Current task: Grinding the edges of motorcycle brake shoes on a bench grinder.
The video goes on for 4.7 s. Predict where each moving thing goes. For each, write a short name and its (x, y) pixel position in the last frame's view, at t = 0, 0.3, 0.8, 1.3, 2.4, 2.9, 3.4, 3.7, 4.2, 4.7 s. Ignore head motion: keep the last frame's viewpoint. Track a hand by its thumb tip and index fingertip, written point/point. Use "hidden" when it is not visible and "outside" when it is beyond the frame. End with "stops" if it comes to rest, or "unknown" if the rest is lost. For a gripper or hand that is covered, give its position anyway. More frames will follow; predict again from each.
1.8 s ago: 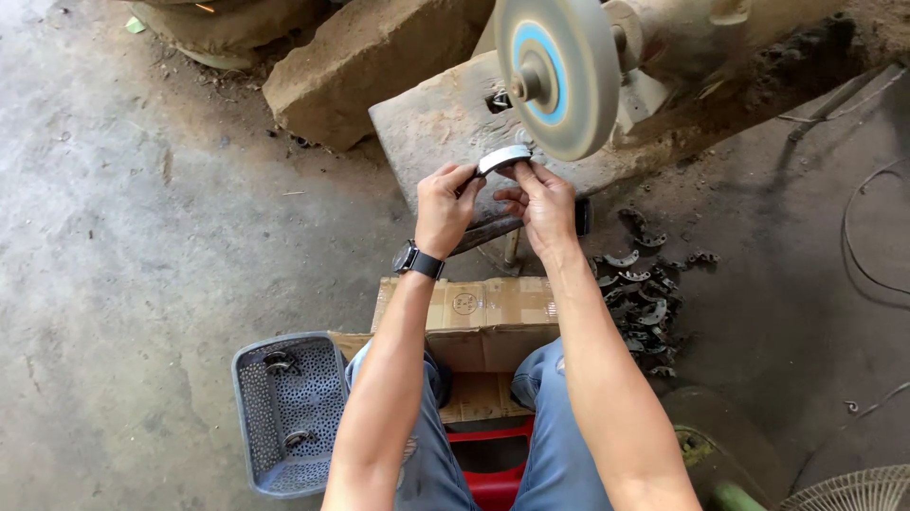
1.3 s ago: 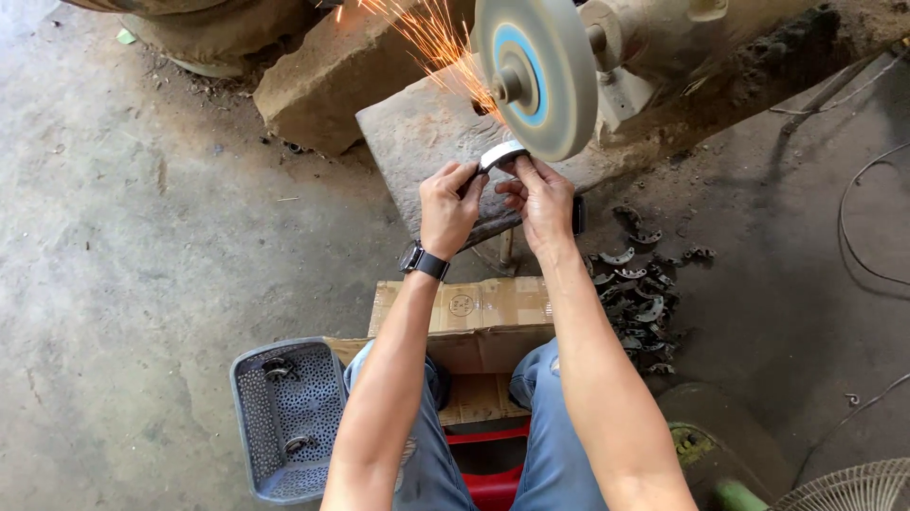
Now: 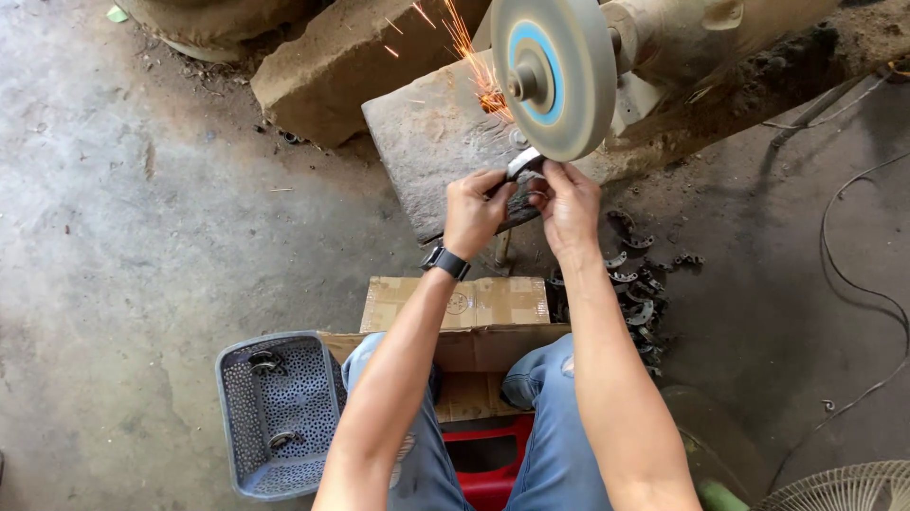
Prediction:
curved metal brake shoe: (523, 162) (537, 158) (544, 161) (548, 165) (548, 167) (557, 171) (553, 170) (553, 164) (528, 159) (524, 156)
left hand: (513, 185)/(510, 177) (527, 179)/(524, 164) (533, 177)/(531, 165) (546, 178)/(539, 165) (542, 185)/(536, 173) (550, 185)/(549, 177) (543, 186)/(539, 176) (546, 186)/(544, 188) (511, 190)/(510, 186) (510, 184)/(507, 174)
right hand: (548, 160)/(541, 153) (568, 155)/(560, 148) (570, 162)/(560, 156) (581, 159)/(572, 153) (580, 157)/(571, 153) (594, 155)/(582, 153) (582, 159)/(575, 152) (580, 154)/(572, 149) (549, 157)/(539, 157) (544, 159)/(534, 154)

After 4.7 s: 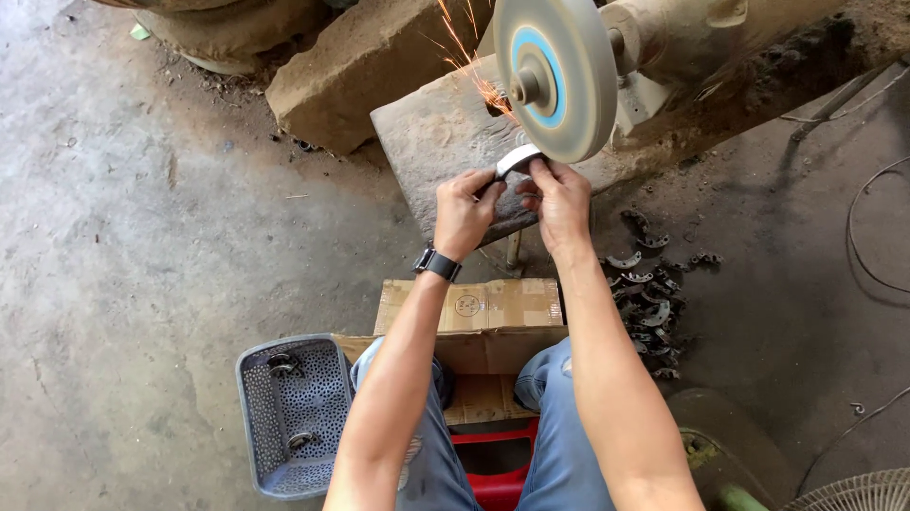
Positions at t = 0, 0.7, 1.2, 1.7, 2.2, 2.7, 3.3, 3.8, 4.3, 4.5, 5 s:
curved metal brake shoe: (516, 158) (510, 156) (509, 154) (511, 159) (557, 162) (541, 161) (535, 157) (540, 160) (517, 159) (526, 158) (518, 154)
left hand: (503, 185)/(500, 175) (492, 182)/(489, 168) (492, 181)/(488, 167) (491, 180)/(489, 166) (533, 160)/(536, 164) (528, 173)/(529, 174) (512, 175)/(512, 161) (515, 176)/(520, 156) (494, 182)/(493, 170) (503, 178)/(501, 166) (493, 170)/(489, 162)
right hand: (537, 160)/(527, 155) (528, 159)/(520, 152) (526, 159)/(517, 152) (529, 165)/(518, 159) (573, 169)/(557, 167) (568, 158)/(555, 158) (553, 159)/(541, 155) (556, 162)/(547, 155) (535, 161)/(526, 156) (542, 163)/(534, 157) (535, 160)/(523, 155)

